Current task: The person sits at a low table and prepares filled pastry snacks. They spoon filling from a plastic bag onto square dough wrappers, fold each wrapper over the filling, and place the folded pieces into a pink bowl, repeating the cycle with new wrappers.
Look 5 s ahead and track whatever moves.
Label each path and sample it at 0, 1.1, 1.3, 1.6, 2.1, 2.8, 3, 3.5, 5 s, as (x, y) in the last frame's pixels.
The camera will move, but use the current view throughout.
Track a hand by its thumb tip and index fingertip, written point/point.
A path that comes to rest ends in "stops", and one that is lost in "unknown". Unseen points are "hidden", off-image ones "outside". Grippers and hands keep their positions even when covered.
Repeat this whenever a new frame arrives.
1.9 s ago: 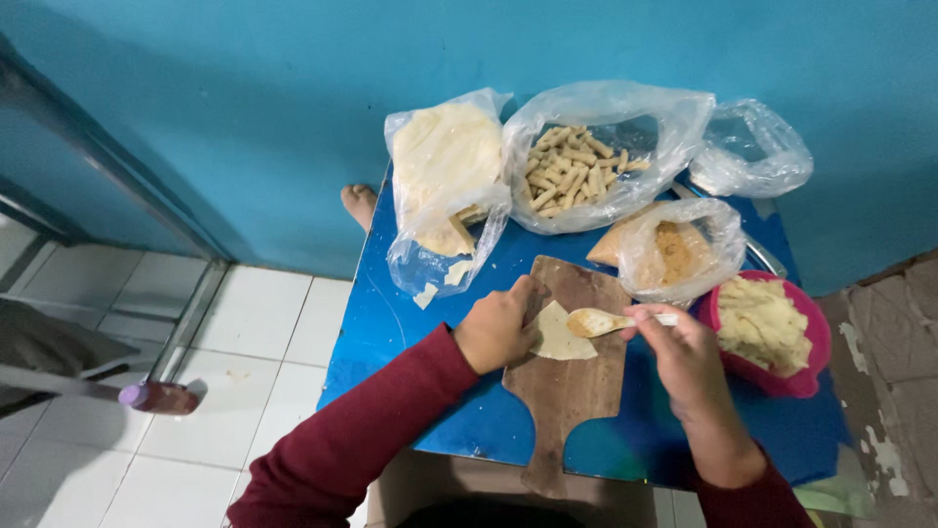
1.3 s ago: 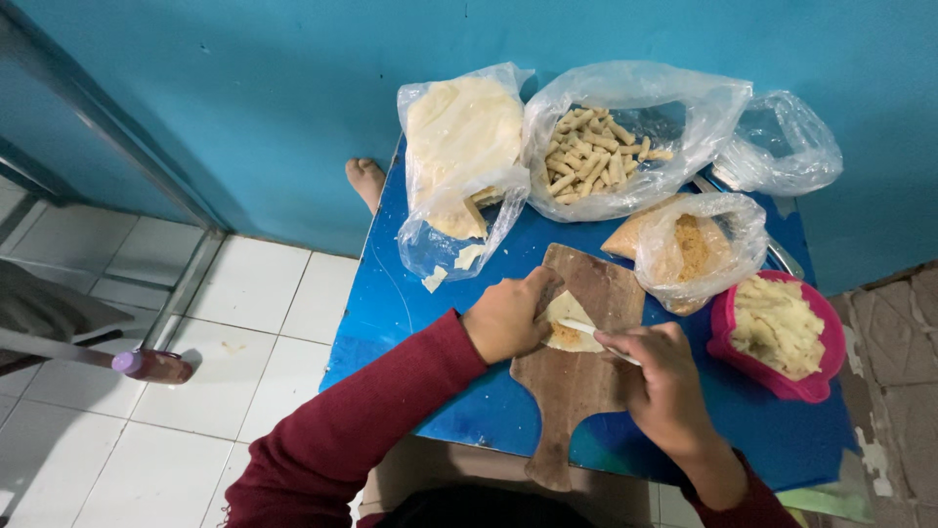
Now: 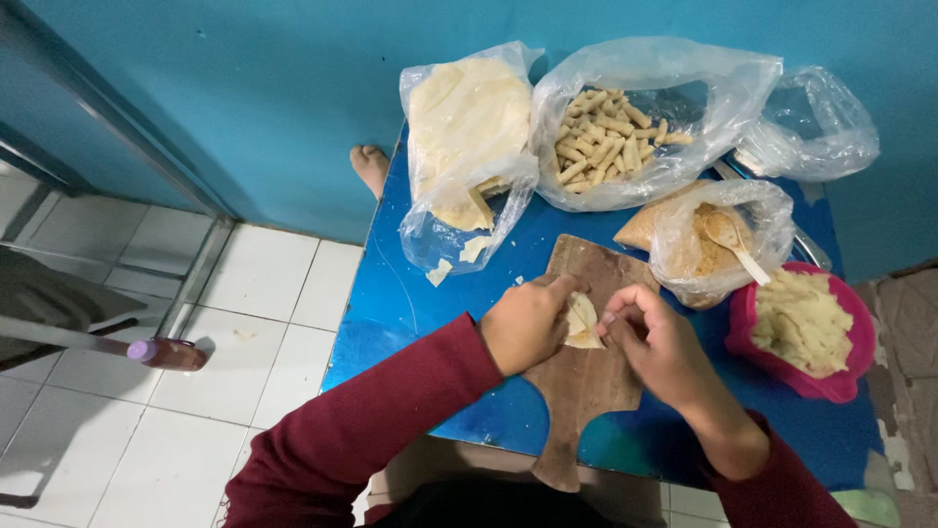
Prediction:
left hand: (566, 318)/(584, 285) (573, 333)/(576, 315) (577, 326)/(577, 307) (580, 315)/(581, 302) (571, 317)/(575, 307) (573, 315)/(581, 299) (576, 314)/(581, 302) (571, 313)/(581, 293) (661, 208)/(657, 211)
right hand: (603, 316)/(605, 310) (587, 335)/(590, 325) (585, 331)/(592, 325) (585, 324)/(593, 317) (580, 324)/(585, 317) (580, 319)/(587, 312) (585, 321)/(587, 314) (585, 319)/(587, 310) (611, 277)/(614, 260)

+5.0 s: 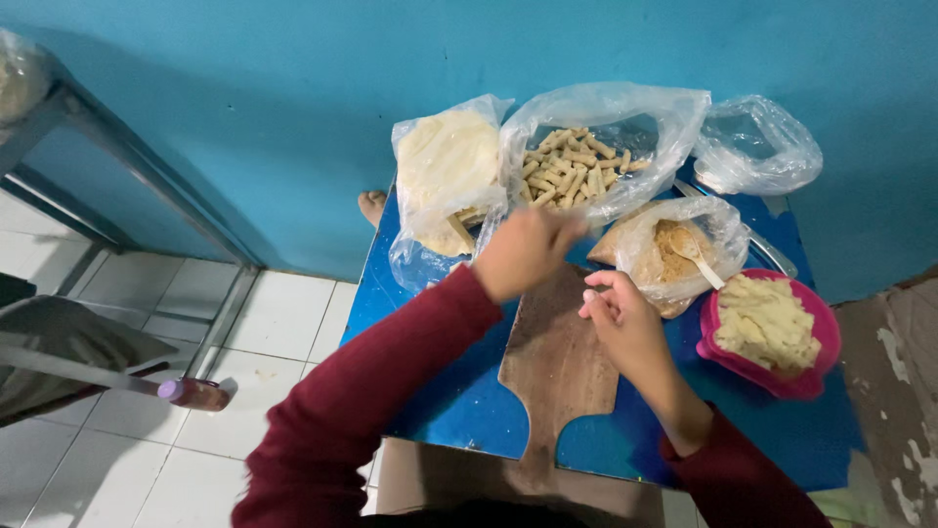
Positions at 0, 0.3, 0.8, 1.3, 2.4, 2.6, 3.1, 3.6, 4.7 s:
small stack of dough wrappers: hidden hidden hidden (445, 251) (512, 290) (518, 282) (544, 296) (551, 288) (555, 289)
left hand: (602, 213)/(605, 218) (581, 229)/(571, 224) (463, 222)/(469, 187) (452, 213)/(450, 212) (503, 241)/(559, 247) (499, 230)/(517, 233) (543, 271)/(553, 242) (526, 263)/(573, 261) (547, 288)/(580, 276)
right hand: (578, 283)/(581, 268) (568, 297)/(572, 275) (550, 317)/(550, 304) (550, 320)/(552, 311) (517, 405)/(489, 378) (526, 389)/(509, 366) (563, 289)/(564, 262) (550, 308)/(561, 289) (554, 308)/(562, 298)

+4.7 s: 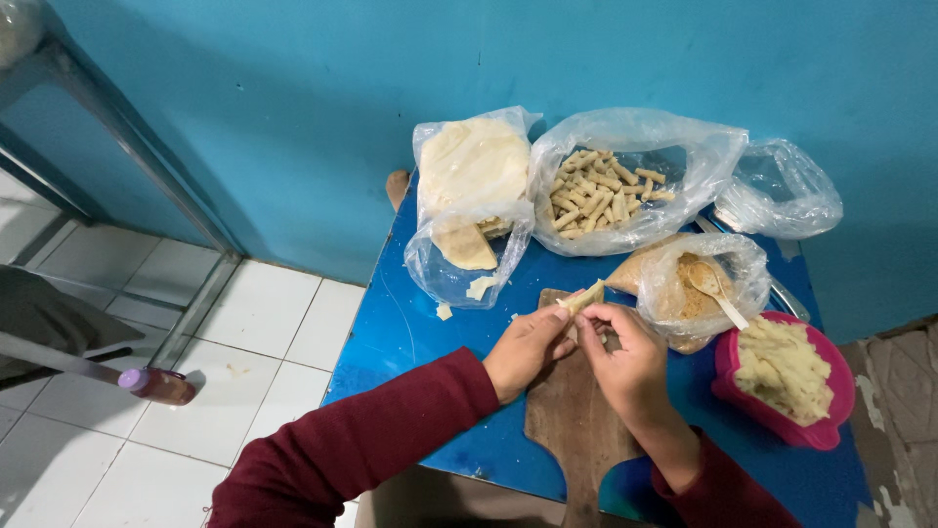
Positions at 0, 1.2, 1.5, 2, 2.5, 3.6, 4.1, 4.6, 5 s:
small stack of dough wrappers: (582, 299) (560, 300) (560, 300) (557, 295) (528, 297) (527, 370) stops
thin dough wrapper with holes: hidden hidden hidden hidden (623, 295) (568, 321) (583, 338) (596, 334) (562, 317)
left hand: (577, 297)/(609, 288) (581, 295)/(582, 276) (578, 285)/(572, 283) (578, 292)/(568, 284) (516, 266)/(518, 263) (569, 319)/(560, 287) (584, 312)/(588, 272) (584, 317)/(593, 271) (576, 301)/(589, 278)
right hand: (577, 319)/(587, 309) (566, 324)/(564, 305) (584, 305)/(571, 298) (561, 316)/(566, 292) (646, 267)/(639, 259) (577, 320)/(583, 309) (601, 321)/(605, 292) (618, 313)/(623, 289) (594, 331)/(601, 319)

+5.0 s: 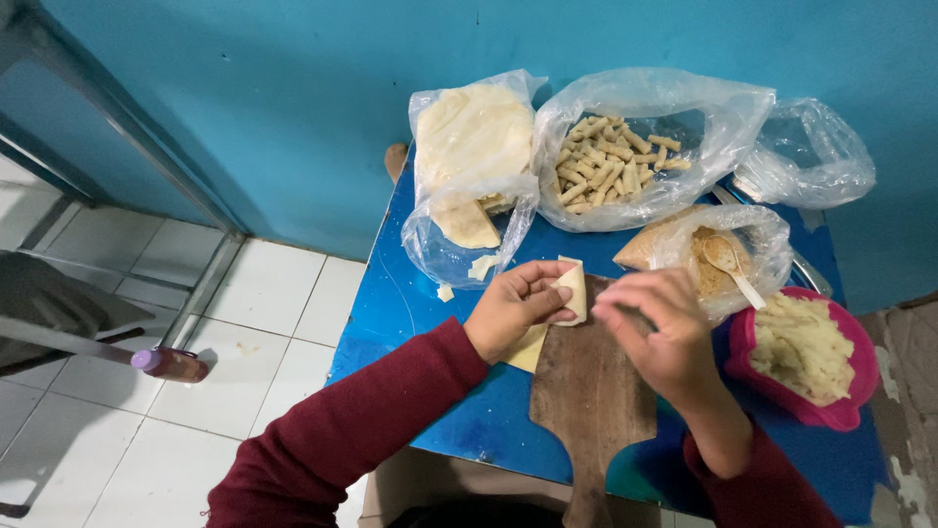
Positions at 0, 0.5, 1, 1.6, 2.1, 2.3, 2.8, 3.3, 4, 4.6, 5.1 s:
thin dough wrapper with holes: (570, 293) (578, 294) (590, 311) (585, 304) (580, 297) (576, 300) (583, 308) (586, 311) (600, 298) (589, 306) (593, 311)
thin pale dough wrapper: hidden hidden hidden hidden hidden hidden hidden hidden (551, 286) (530, 282) (556, 298)
left hand: (585, 277)/(600, 251) (567, 261)/(586, 246) (599, 309)/(589, 275) (594, 309)/(589, 290) (597, 314)/(584, 304) (588, 308)/(582, 297) (573, 258)/(575, 271) (592, 311)/(593, 290) (546, 245)/(557, 240) (543, 226)/(525, 239) (568, 268)/(546, 225)
right hand: (604, 308)/(613, 296) (595, 310)/(596, 294) (603, 293)/(592, 288) (601, 306)/(597, 275) (591, 315)/(595, 271) (591, 314)/(598, 264) (608, 298)/(605, 255) (583, 315)/(586, 272) (620, 270)/(601, 265) (594, 337)/(574, 309) (604, 328)/(607, 286)

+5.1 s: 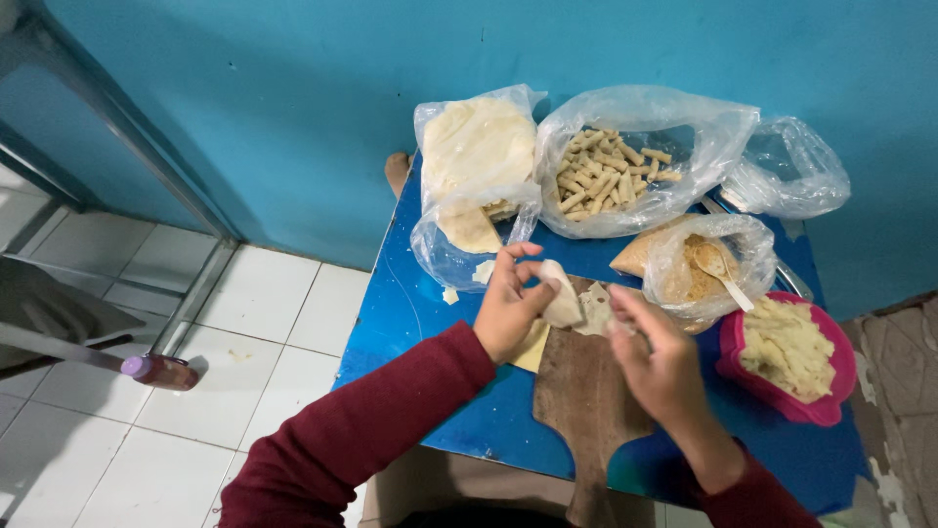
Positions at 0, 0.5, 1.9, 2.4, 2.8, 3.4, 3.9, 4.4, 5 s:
small stack of dough wrappers: (532, 348) (532, 348) (532, 348) (532, 348) (532, 348) (544, 350) (602, 318) (619, 316) (626, 301)
thin dough wrapper with holes: (594, 309) (596, 313) (616, 327) (620, 331) (625, 334) (620, 331) (632, 330) stops
thin pale dough wrapper: (560, 296) (583, 327) (624, 342) (620, 340) (620, 339) (607, 331) hidden hidden hidden
left hand: (571, 267)/(550, 227) (577, 297)/(579, 259) (591, 323)/(602, 315) (592, 321)/(597, 317) (595, 331)/(603, 314) (533, 334)/(537, 311) (579, 287)/(574, 259) (591, 310)/(607, 288) (604, 311)/(602, 303)
right hand: (604, 325)/(607, 285) (605, 318)/(614, 281) (594, 310)/(603, 267) (600, 311)/(613, 253) (599, 317)/(612, 262) (606, 320)/(617, 278) (594, 330)/(607, 321) stops

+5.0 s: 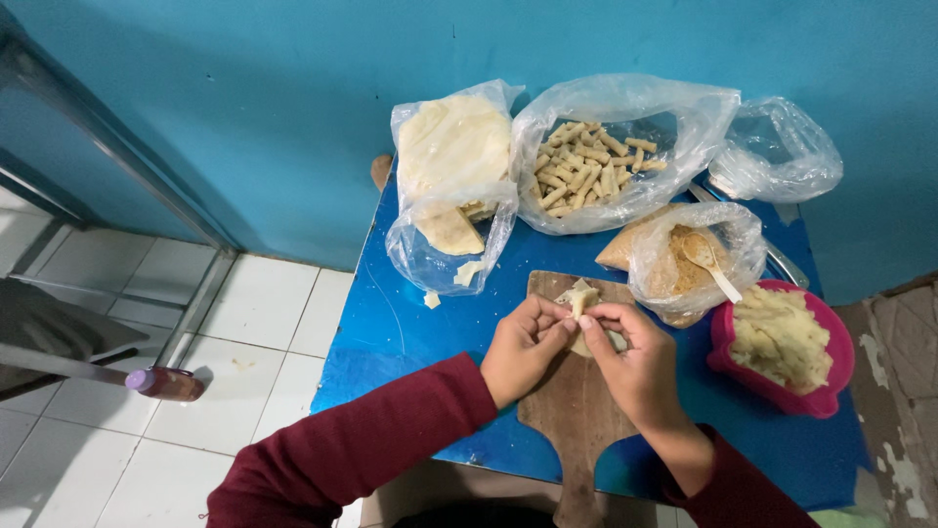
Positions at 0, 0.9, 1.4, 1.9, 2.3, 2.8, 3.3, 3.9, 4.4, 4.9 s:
small stack of dough wrappers: (580, 302) (571, 311) (574, 305) (575, 304) (574, 304) (559, 302) (529, 284) (533, 278) (566, 305) (566, 316)
thin triangular dough wrapper: hidden hidden hidden hidden hidden (599, 304) (623, 308) (578, 320) (571, 356) (571, 356)
left hand: (585, 308)/(583, 299) (564, 292)/(560, 288) (580, 313)/(565, 303) (573, 321)/(558, 308) (572, 298)/(566, 297) (550, 268)/(559, 273) (511, 255)/(520, 257) (529, 256)/(533, 255) (572, 309)/(579, 302) (545, 296)/(560, 292)
right hand: (585, 321)/(590, 312) (591, 314)/(584, 309) (583, 316)/(583, 308) (576, 327)/(581, 316) (591, 300)/(580, 289) (624, 289)/(613, 278) (625, 324)/(632, 321) (565, 349)/(573, 339) (574, 326)/(579, 315) (641, 311)/(622, 296)

